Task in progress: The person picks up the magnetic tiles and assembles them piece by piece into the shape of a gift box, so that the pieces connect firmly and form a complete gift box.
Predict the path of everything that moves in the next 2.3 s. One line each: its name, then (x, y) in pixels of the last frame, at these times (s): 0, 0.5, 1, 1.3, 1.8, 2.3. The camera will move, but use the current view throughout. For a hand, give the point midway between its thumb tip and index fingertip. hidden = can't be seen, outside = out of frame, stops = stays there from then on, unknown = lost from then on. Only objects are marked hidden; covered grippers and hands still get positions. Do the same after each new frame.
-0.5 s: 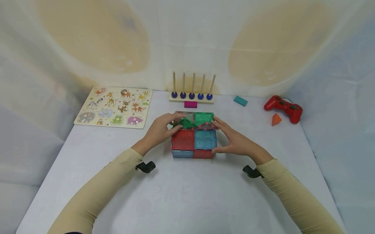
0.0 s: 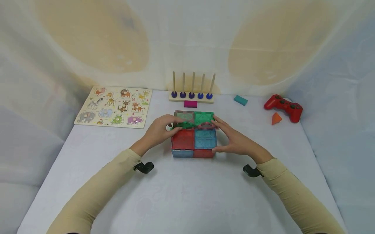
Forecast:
green triangular magnetic tile: (184, 125) (184, 126) (184, 126) (183, 126) (183, 125) (193, 122)
multicolored magnetic tile box: (195, 134) (195, 134) (195, 134) (195, 134) (195, 134) (205, 131)
left hand: (183, 126) (182, 128) (179, 128) (176, 125) (178, 136) (188, 132)

